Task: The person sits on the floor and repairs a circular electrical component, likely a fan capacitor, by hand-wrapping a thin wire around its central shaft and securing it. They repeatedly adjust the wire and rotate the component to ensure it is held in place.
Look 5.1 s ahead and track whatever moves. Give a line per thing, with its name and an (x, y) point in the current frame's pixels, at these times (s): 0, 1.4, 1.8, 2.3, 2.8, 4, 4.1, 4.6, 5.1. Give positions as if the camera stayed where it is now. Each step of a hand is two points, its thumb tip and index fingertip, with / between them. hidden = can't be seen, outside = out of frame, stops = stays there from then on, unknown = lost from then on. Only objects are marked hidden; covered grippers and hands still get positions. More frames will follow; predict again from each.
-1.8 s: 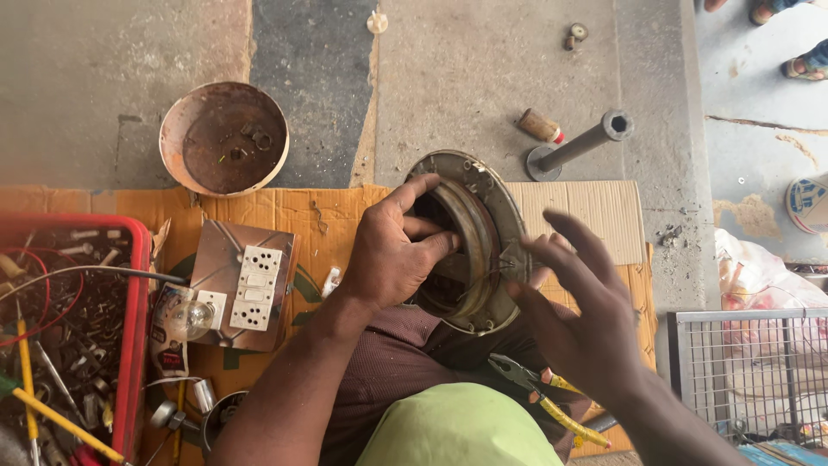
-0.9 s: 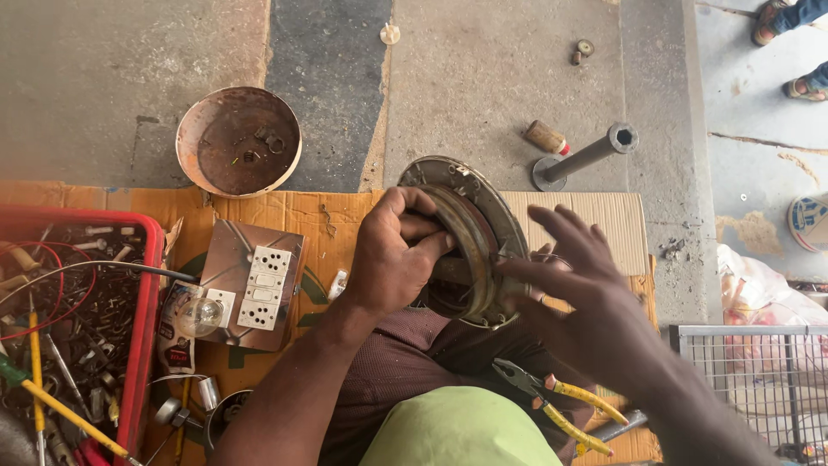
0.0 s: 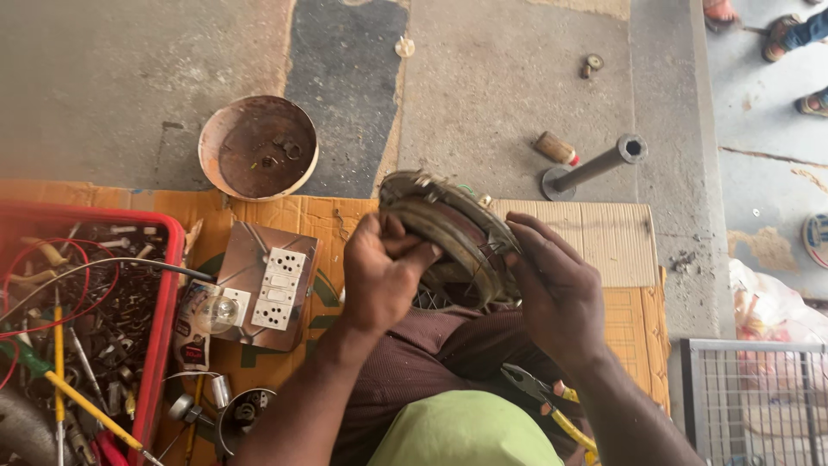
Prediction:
round metal fan motor housing with shaft: (450, 241) (447, 249) (451, 247) (446, 249) (447, 250) (455, 258) (455, 262) (455, 268) (448, 263)
thin twisted wire: hidden (529, 159) (537, 160) (519, 167) (519, 163) (533, 161) (532, 169) (541, 172) (515, 185)
left hand: (437, 243)/(419, 231) (456, 269)/(416, 236) (453, 265)/(412, 235) (444, 267)/(408, 236) (449, 268)/(410, 237) (453, 285)/(410, 251) (454, 286)/(411, 251) (453, 294)/(415, 262) (447, 309)/(397, 272)
right hand: (512, 256)/(511, 226) (515, 249)/(520, 235) (510, 251)/(509, 241) (508, 252)/(499, 254) (510, 270)/(504, 255) (512, 296)/(507, 281) (513, 299)/(505, 285) (513, 315)/(503, 300) (522, 303)/(520, 290)

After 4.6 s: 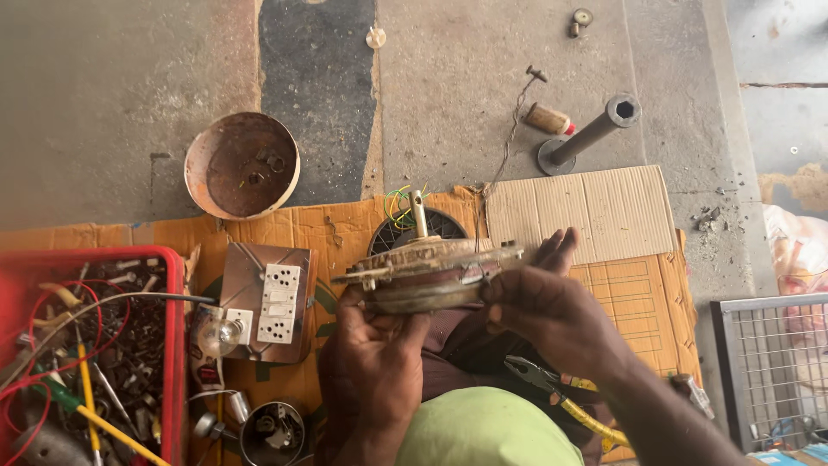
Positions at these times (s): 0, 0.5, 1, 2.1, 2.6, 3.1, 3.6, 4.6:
thin twisted wire: (505, 158) (480, 175) (484, 176) (484, 187) (474, 182) (484, 178) (492, 172) (480, 175)
left hand: (425, 301)/(384, 272) (426, 314)/(372, 282) (430, 315)/(380, 302) (427, 304)/(381, 286) (427, 306)/(380, 288) (433, 301)/(387, 289) (437, 302)/(396, 295) (439, 299)/(399, 291)
right hand: (493, 312)/(483, 297) (500, 299)/(495, 287) (485, 297)/(483, 281) (491, 304)/(495, 290) (495, 288)/(495, 279) (506, 286)/(507, 273) (502, 288)/(491, 266) (492, 267)/(493, 251)

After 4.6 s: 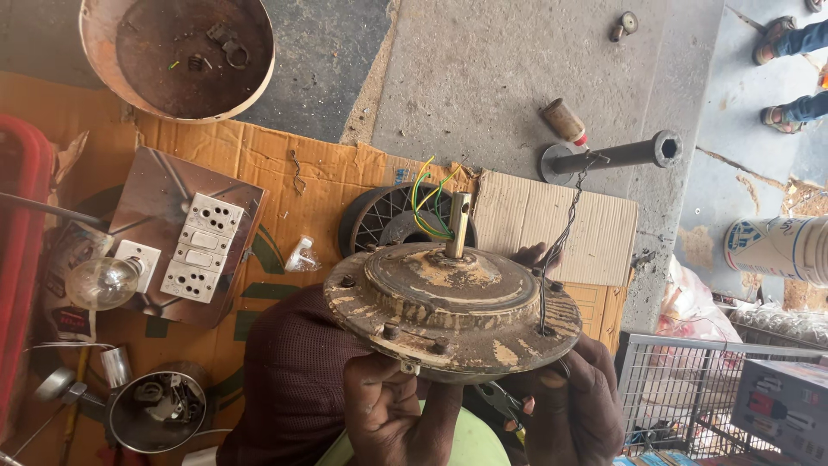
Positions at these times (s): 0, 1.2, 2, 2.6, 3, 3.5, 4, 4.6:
round metal fan motor housing with shaft: (452, 311) (452, 313) (453, 309) (455, 287) (458, 285) (460, 288) (470, 287) (469, 279)
thin twisted wire: (564, 237) (569, 244) (561, 228) (559, 206) (573, 191) (567, 196) (560, 190) (549, 182)
left hand: (456, 374)/(412, 355) (458, 373)/(411, 352) (461, 376)/(412, 359) (470, 346)/(416, 318) (475, 328)/(422, 295) (479, 329)/(421, 292) (482, 332)/(425, 293) (480, 328)/(414, 280)
right hand: (546, 367)/(546, 340) (564, 377)/(572, 355) (562, 365)/(558, 338) (560, 317)/(557, 295) (562, 308)/(552, 290) (579, 321)/(570, 285) (576, 292)/(556, 280) (577, 280)/(560, 269)

